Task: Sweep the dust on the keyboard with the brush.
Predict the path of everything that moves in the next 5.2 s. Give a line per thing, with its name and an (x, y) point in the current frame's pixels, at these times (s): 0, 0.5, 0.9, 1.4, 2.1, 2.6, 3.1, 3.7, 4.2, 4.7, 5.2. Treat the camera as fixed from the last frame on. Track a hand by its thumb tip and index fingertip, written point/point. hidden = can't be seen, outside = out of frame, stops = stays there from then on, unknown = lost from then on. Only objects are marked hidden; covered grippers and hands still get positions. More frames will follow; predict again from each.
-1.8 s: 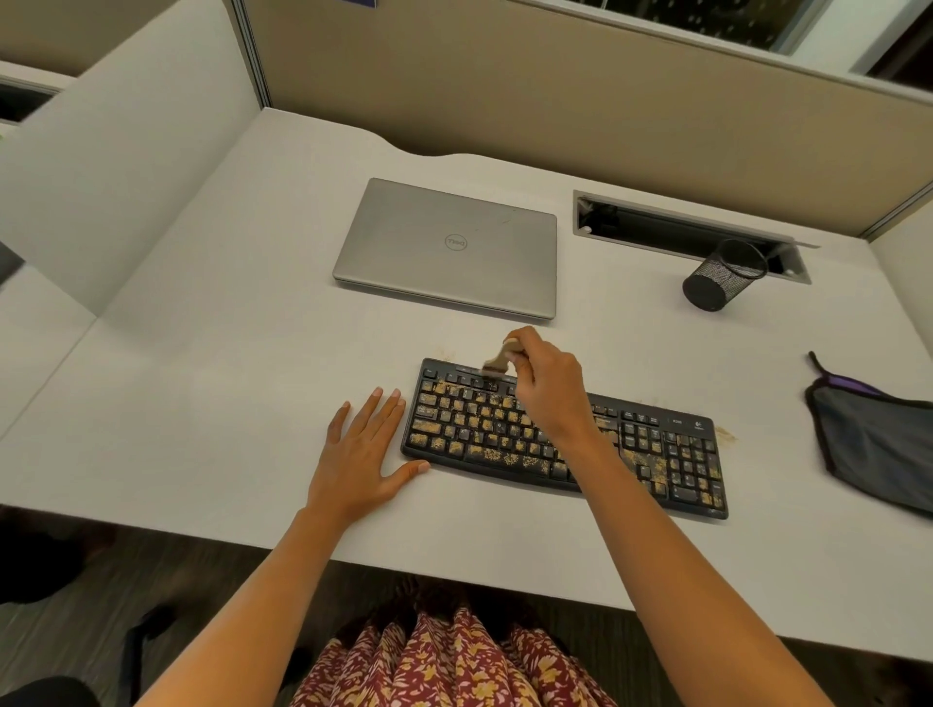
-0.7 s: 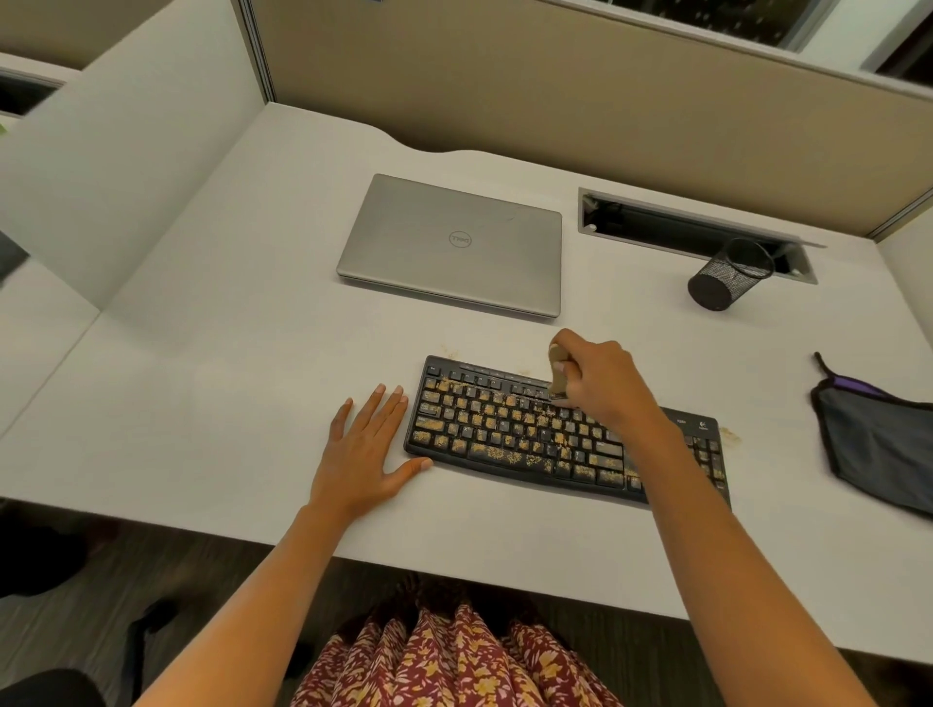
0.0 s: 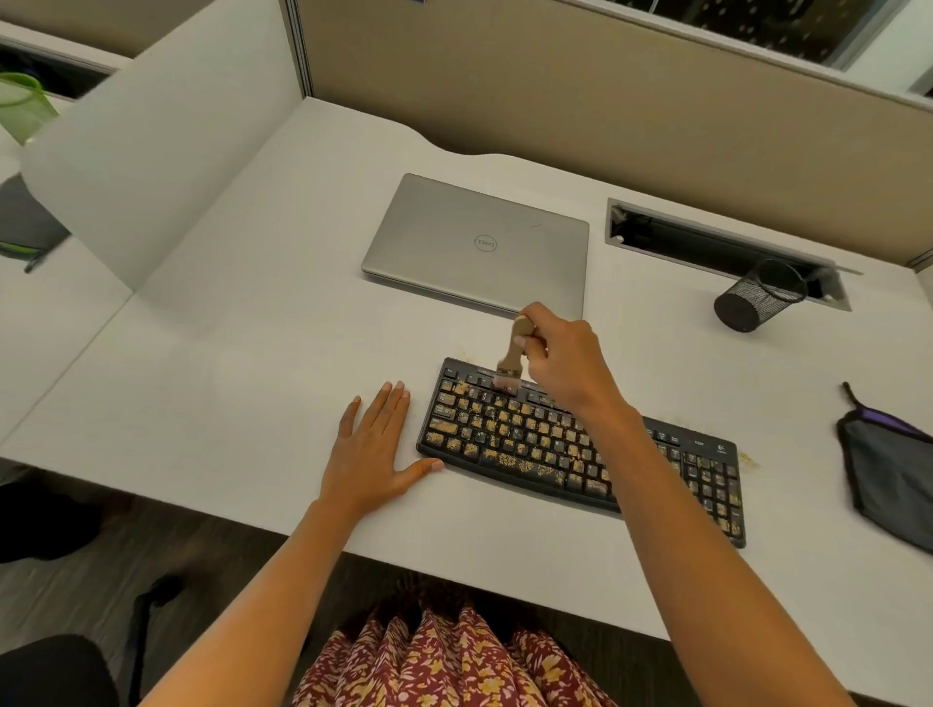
small wooden-handled brush: (515, 354) (463, 355) (464, 340) (449, 343) (473, 342) (527, 357) (527, 358) (562, 373) (579, 387) (596, 375) (638, 386)
left hand: (438, 456)/(402, 393) (432, 456)/(387, 393) (431, 455)/(385, 394) (431, 456)/(384, 395) (431, 455)/(385, 395) (431, 456)/(385, 396) (431, 457)/(387, 394) (451, 463)/(410, 399) (508, 478)/(468, 417) (538, 494)/(512, 435) (567, 490)/(549, 432)
right hand: (526, 338)/(519, 336) (472, 341)/(460, 338) (482, 325)/(472, 323) (458, 330)/(449, 328) (491, 326)/(484, 323) (550, 335)/(541, 333) (556, 338)/(546, 334) (586, 355)/(578, 349) (602, 367)/(590, 361) (613, 365)/(603, 359) (655, 374)/(645, 370)

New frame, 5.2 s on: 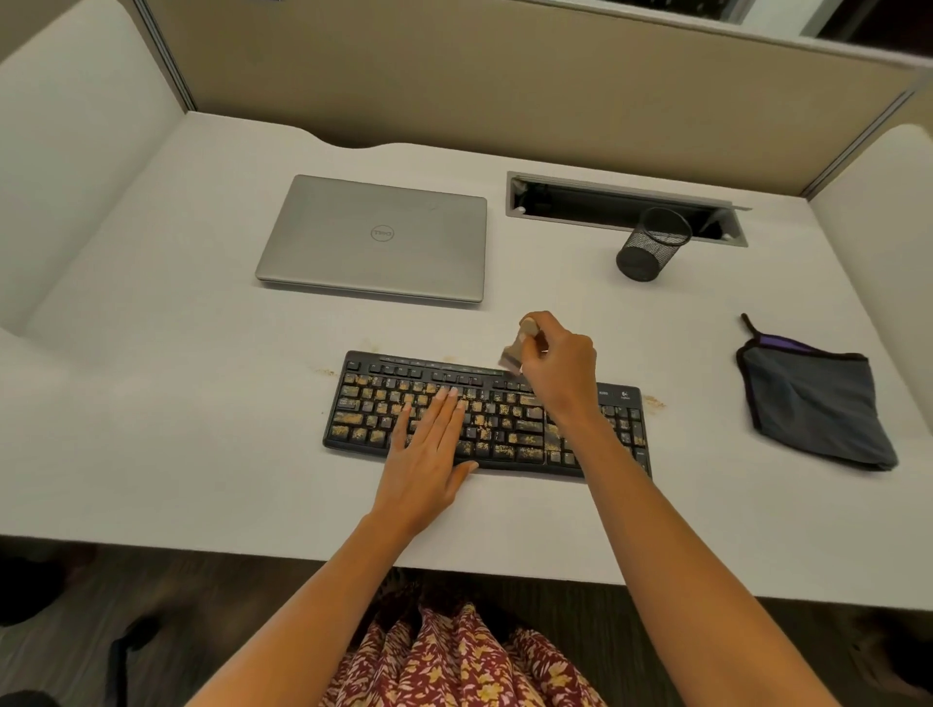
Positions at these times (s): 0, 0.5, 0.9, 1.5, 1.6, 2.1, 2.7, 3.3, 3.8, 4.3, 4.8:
small wooden-handled brush: (518, 347) (490, 341) (472, 349) (584, 356) (556, 352) (553, 348) (540, 360) (558, 358) (569, 361) (626, 381) (600, 380)
left hand: (471, 458)/(451, 406) (478, 460)/(459, 406) (473, 464)/(457, 409) (499, 476)/(493, 414) (505, 477)/(499, 415) (503, 475)/(499, 416) (503, 471)/(498, 411) (504, 472)/(497, 410) (503, 473)/(499, 410) (523, 475)/(516, 415) (535, 466)/(515, 412)
right hand: (530, 333)/(522, 330) (506, 325)/(500, 321) (499, 328)/(490, 332) (607, 341)/(598, 337) (582, 340)/(575, 335) (572, 333)/(563, 333) (559, 342)/(550, 343) (579, 335)/(571, 333) (585, 348)/(578, 343) (651, 370)/(640, 363) (620, 373)/(610, 366)

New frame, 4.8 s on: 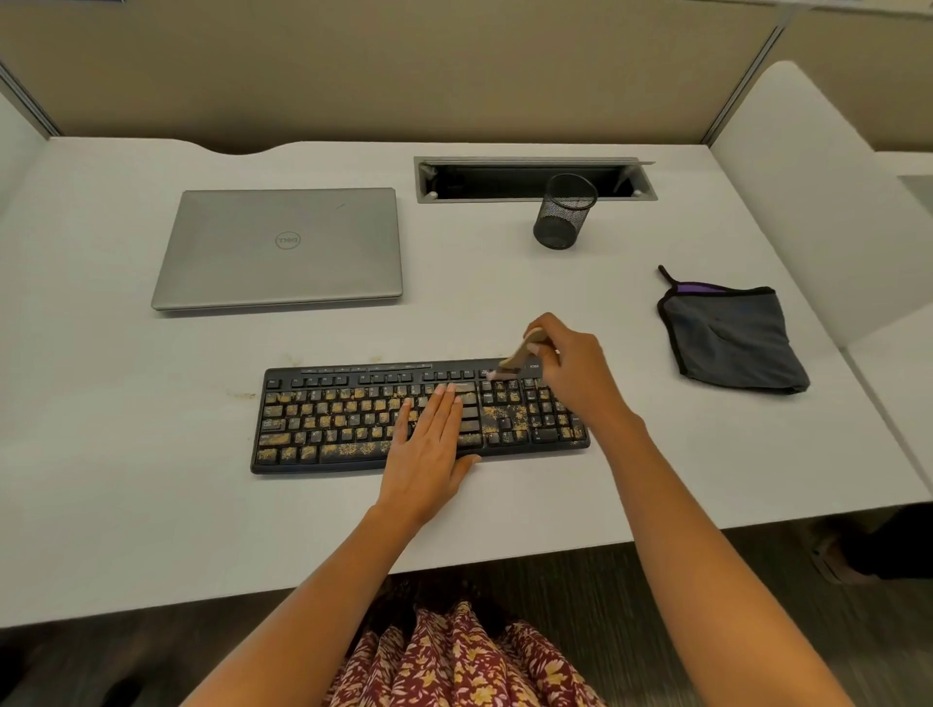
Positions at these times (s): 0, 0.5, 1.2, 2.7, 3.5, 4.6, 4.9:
small wooden-handled brush: (519, 356) (591, 350) (567, 379) (567, 360) (602, 355) (579, 339) (548, 345)
left hand: (474, 451)/(448, 401) (486, 462)/(466, 404) stops
right hand: (537, 346)/(527, 340) (615, 337)/(605, 335) (585, 352)/(582, 353) (583, 347)/(570, 343) (615, 343)/(600, 336) (600, 319)/(590, 317) (580, 324)/(570, 321)

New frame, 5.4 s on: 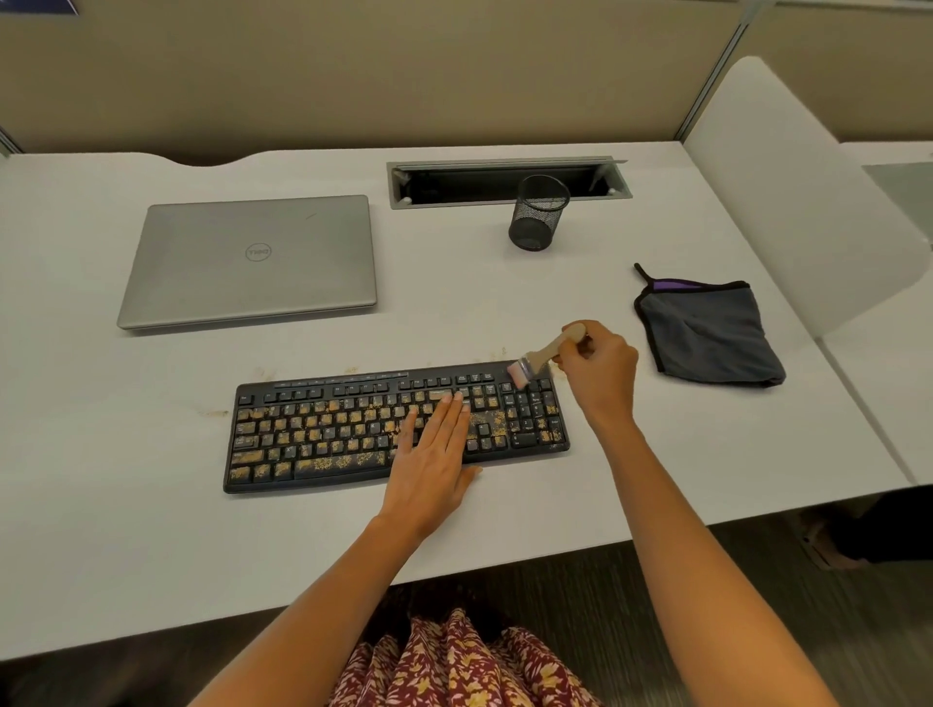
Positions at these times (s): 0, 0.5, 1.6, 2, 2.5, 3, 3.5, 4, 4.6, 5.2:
small wooden-handled brush: (544, 357) (569, 361) (576, 386) (581, 387) (583, 383) (576, 381) (564, 379) (558, 410) (559, 427) (562, 435)
left hand: (473, 468)/(456, 409) (491, 454)/(463, 406) (490, 461)/(468, 404) (487, 462)/(467, 405) (484, 463)/(464, 406) (484, 457)/(466, 400) (483, 457)/(459, 401) (483, 453)/(456, 398) stops
right hand: (574, 336)/(564, 332) (595, 345)/(586, 342) (604, 366)/(596, 364) (610, 367)/(603, 364) (609, 367)/(600, 367) (599, 365)/(589, 364) (578, 363)/(569, 364) (574, 401)/(562, 398) (575, 418)/(563, 415) (577, 431)/(567, 423)

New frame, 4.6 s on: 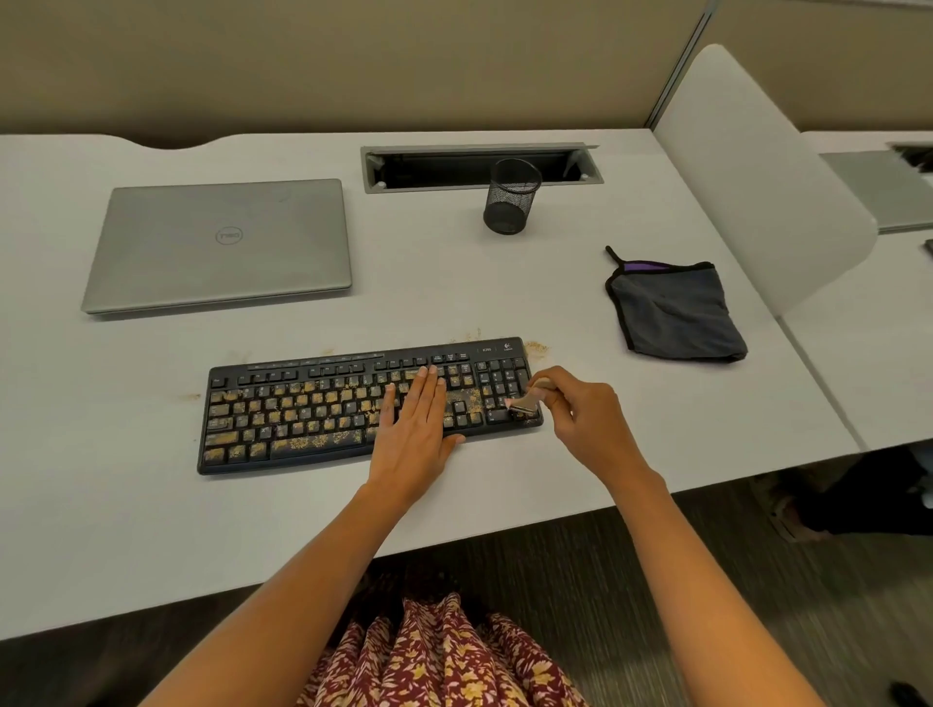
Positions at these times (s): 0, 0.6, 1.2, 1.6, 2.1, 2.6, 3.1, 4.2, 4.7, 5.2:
small wooden-handled brush: (531, 399) (533, 407) (543, 404) (543, 361) (538, 368) (543, 367) (536, 408) (538, 368) (533, 363) (519, 354)
right hand: (546, 390)/(534, 387) (548, 402)/(538, 396) (556, 404)/(548, 398) (564, 343)/(560, 342) (563, 358)/(558, 356) (571, 351)/(562, 348) (560, 388)/(552, 390) (561, 340)/(554, 348) (546, 344)/(542, 349) (539, 339)/(532, 339)

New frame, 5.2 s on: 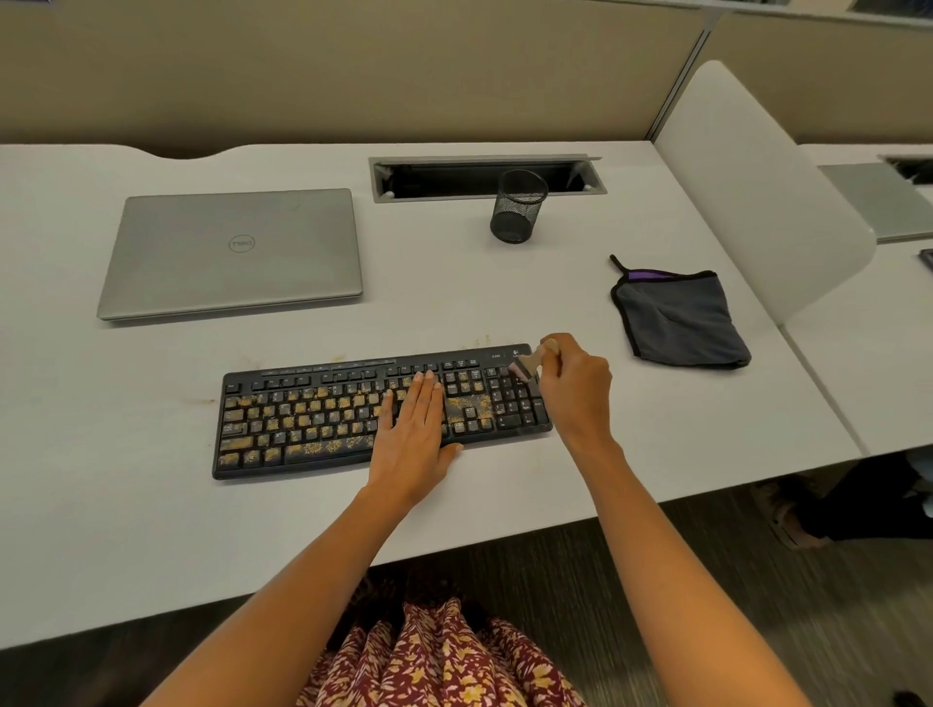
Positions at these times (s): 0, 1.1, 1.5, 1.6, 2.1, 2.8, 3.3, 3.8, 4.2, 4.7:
small wooden-handled brush: (532, 360) (527, 384) (523, 398) (543, 389) (542, 409) (534, 406) (511, 341) (520, 387) (507, 347) (521, 374)
right hand: (552, 345)/(544, 346) (534, 374)/(530, 369) (545, 383)/(538, 378) (564, 379)/(556, 374) (575, 391)/(565, 392) (550, 371)/(548, 380) (522, 324)/(518, 325) (523, 358)/(525, 371) (511, 332)/(505, 338) (536, 339)/(529, 349)

